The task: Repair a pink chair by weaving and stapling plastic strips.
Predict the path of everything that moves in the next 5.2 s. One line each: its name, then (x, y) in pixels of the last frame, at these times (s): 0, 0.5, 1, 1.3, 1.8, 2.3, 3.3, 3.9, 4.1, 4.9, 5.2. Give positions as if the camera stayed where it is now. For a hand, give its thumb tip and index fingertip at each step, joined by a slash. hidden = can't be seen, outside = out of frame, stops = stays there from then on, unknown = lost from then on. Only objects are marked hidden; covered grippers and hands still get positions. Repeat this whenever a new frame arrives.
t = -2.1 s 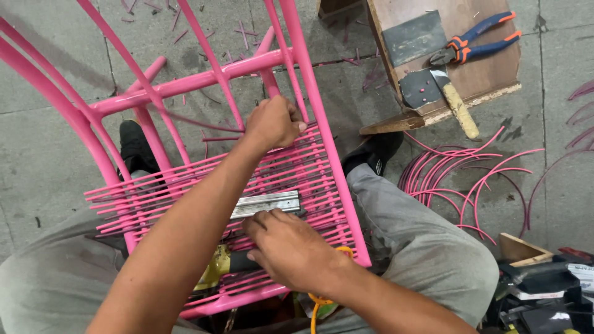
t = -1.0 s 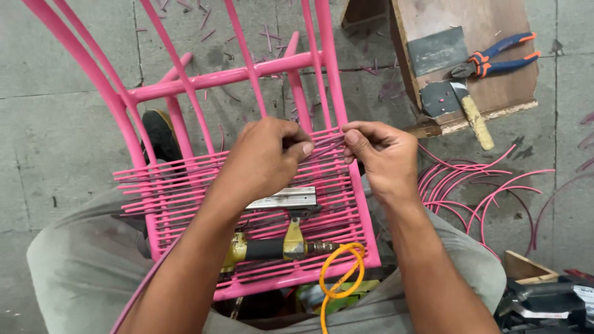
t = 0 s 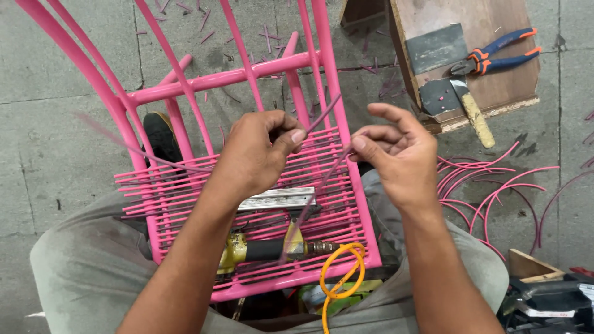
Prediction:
yellow pneumatic staple gun: (265, 236) (265, 236) (265, 236) (265, 236) (265, 236) (265, 236) (276, 234) (374, 171) (368, 142) (353, 135) (354, 135)
long purple plastic strips: (212, 169) (317, 151) (205, 242) (205, 240) (209, 223) (215, 182) (206, 155) (219, 151) (228, 157) (225, 157) (222, 158)
left hand: (300, 133)/(298, 134) (316, 149)/(312, 145) (320, 152)/(315, 147) (320, 147)/(321, 141) (319, 145)/(317, 145) (317, 123)/(313, 120) (313, 122)/(310, 117) (307, 122)/(306, 111) stops
right hand: (359, 138)/(372, 106) (355, 133)/(374, 106) (356, 129)/(369, 113) (343, 132)/(360, 112) (336, 134)/(353, 111) (353, 118)/(380, 98) (258, 253)/(255, 247) (368, 179)/(369, 185) (386, 114)/(359, 151) (375, 104)/(350, 150) (376, 103)/(346, 142)

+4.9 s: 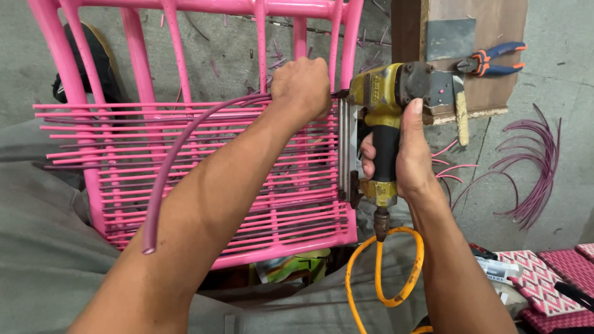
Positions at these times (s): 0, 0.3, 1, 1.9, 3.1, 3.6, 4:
yellow pneumatic staple gun: (385, 130) (385, 130) (388, 132) (390, 129) (394, 128) (431, 161) (432, 179)
long purple plastic strips: (204, 115) (200, 115) (201, 105) (193, 102) (180, 101) (182, 98) (155, 106)
left hand: (314, 102)/(314, 86) (315, 101)/(314, 85) (316, 101)/(317, 85) (319, 101)/(318, 86) (318, 100)/(318, 83) (325, 90)/(318, 87) (293, 102)/(291, 95)
right hand: (425, 103)/(371, 144) (426, 102)/(366, 134) (431, 102)/(377, 148) (433, 100)/(380, 149) (437, 97)/(382, 144) (497, 153)/(421, 171) (497, 172)/(421, 176)

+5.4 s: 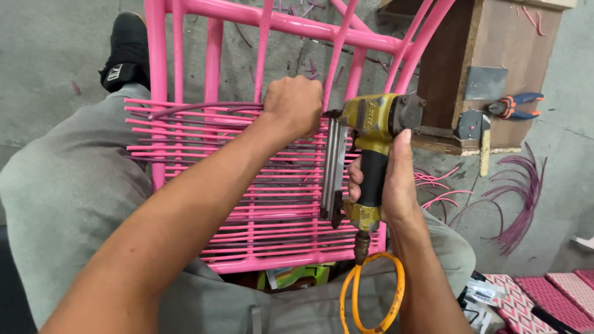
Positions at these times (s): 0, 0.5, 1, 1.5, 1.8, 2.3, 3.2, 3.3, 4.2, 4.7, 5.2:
pink metal chair: (278, 130) (278, 130) (278, 130) (278, 130) (280, 123) (284, 124) (282, 115) (282, 115) (282, 115) (282, 115) (274, 115)
yellow pneumatic staple gun: (371, 156) (366, 153) (364, 151) (354, 149) (346, 147) (406, 210) (306, 148) (304, 147) (300, 142) (315, 148) (319, 180)
long purple plastic strips: (227, 106) (225, 103) (226, 103) (226, 102) (236, 107) (226, 102) (202, 94) (202, 94) (206, 97) (200, 88) (140, 86)
left hand: (307, 113)/(307, 105) (305, 118)/(308, 105) (307, 111)/(309, 102) (310, 105)/(310, 98) (316, 100)/(314, 93) (286, 105)/(281, 99) (252, 97)/(254, 91) (252, 97)/(254, 90) (254, 96)/(257, 91) (250, 88)/(251, 83) (195, 87)/(195, 74)
right hand: (411, 132)/(357, 144) (403, 130)/(355, 161) (400, 130)/(354, 169) (380, 126)/(344, 148) (361, 124)/(337, 151) (451, 200)/(395, 222) (340, 121)/(300, 159) (337, 119)/(297, 154) (329, 114)/(296, 156) (346, 123)/(307, 152) (351, 160)/(311, 174)

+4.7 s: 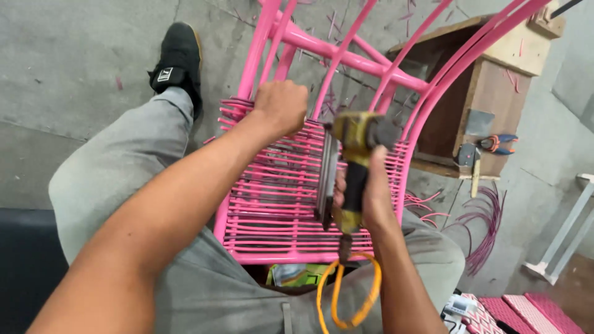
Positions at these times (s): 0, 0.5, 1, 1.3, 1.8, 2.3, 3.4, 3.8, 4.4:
pink metal chair: (320, 135) (328, 136) (322, 138) (322, 138) (318, 128) (303, 123) (292, 119) (292, 119) (307, 128)
yellow pneumatic staple gun: (355, 167) (362, 192) (337, 176) (335, 178) (328, 168) (310, 136) (310, 131) (309, 130) (350, 159)
long purple plastic strips: (251, 102) (205, 93) (199, 94) (189, 82) (195, 77) (190, 71) (198, 62) (198, 60) (197, 70)
left hand: (294, 109)/(295, 105) (253, 102)/(254, 90) (253, 95)/(258, 91) (254, 99)/(255, 99) (254, 101)/(250, 98) (250, 93)/(247, 91) (256, 90)/(252, 82) (258, 91)/(253, 81) (254, 93)/(253, 93)
right hand: (386, 151)/(344, 170) (393, 180)/(350, 188) (361, 163)/(323, 192) (354, 164)/(319, 187) (340, 150)/(306, 167) (324, 111)/(287, 142) (312, 105)/(281, 131) (311, 105)/(288, 148) (384, 144)/(331, 158)

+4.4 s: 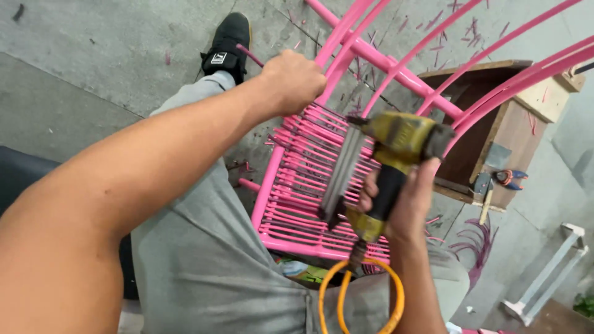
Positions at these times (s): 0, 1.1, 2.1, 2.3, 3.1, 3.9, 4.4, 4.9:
pink metal chair: (362, 135) (377, 146) (385, 155) (382, 154) (353, 155) (364, 154) stops
yellow pneumatic staple gun: (385, 172) (338, 214) (324, 213) stops
blue and orange cutting pliers: (509, 178) (509, 178) (522, 206) (525, 212) (320, 137) (316, 125) (360, 139) (351, 93)
long purple plastic strips: (259, 63) (246, 75) (264, 93) (257, 89) (272, 36) (275, 41) (251, 49) (246, 66)
left hand: (307, 95)/(305, 95) (307, 110)/(314, 108) (318, 110)/(325, 104) (326, 104)/(324, 96) (345, 90)/(328, 75) (345, 90)/(330, 75) (317, 88)/(302, 72) (318, 86)/(299, 78)
right hand: (436, 161)/(377, 167) (340, 241)/(351, 197) unknown

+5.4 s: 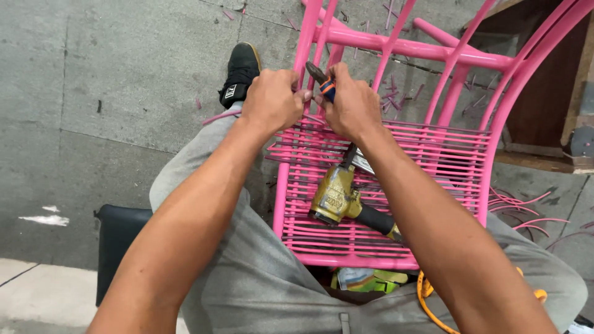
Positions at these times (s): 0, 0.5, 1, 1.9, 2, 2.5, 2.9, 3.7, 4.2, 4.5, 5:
blue and orange cutting pliers: (328, 89) (348, 88) (331, 85) (335, 85) (337, 94) (341, 80) (335, 85) (320, 94) (317, 91) (317, 89) (344, 146)
long purple plastic strips: (239, 111) (236, 112) (236, 118) (234, 115) (237, 116) (240, 90) (236, 98) (230, 128) (231, 126) (233, 124) (226, 128)
left hand: (309, 92)/(296, 89) (303, 93)/(291, 92) (299, 91)/(288, 93) (298, 92)/(290, 93) (298, 92)/(290, 93) (308, 68)/(301, 63) (303, 85)/(291, 86) (289, 107)/(278, 109) (288, 104)/(277, 107) (290, 103)/(278, 106) (292, 97)/(282, 101)
right hand: (319, 98)/(332, 72) (330, 103)/(340, 85) (316, 100)/(330, 84) (319, 102)/(333, 86) (322, 105)/(335, 88) (319, 89)/(334, 81) (318, 100)/(333, 84) (310, 111)/(320, 94) (310, 107)/(319, 85) (310, 107)/(320, 85) (327, 111)/(324, 122)

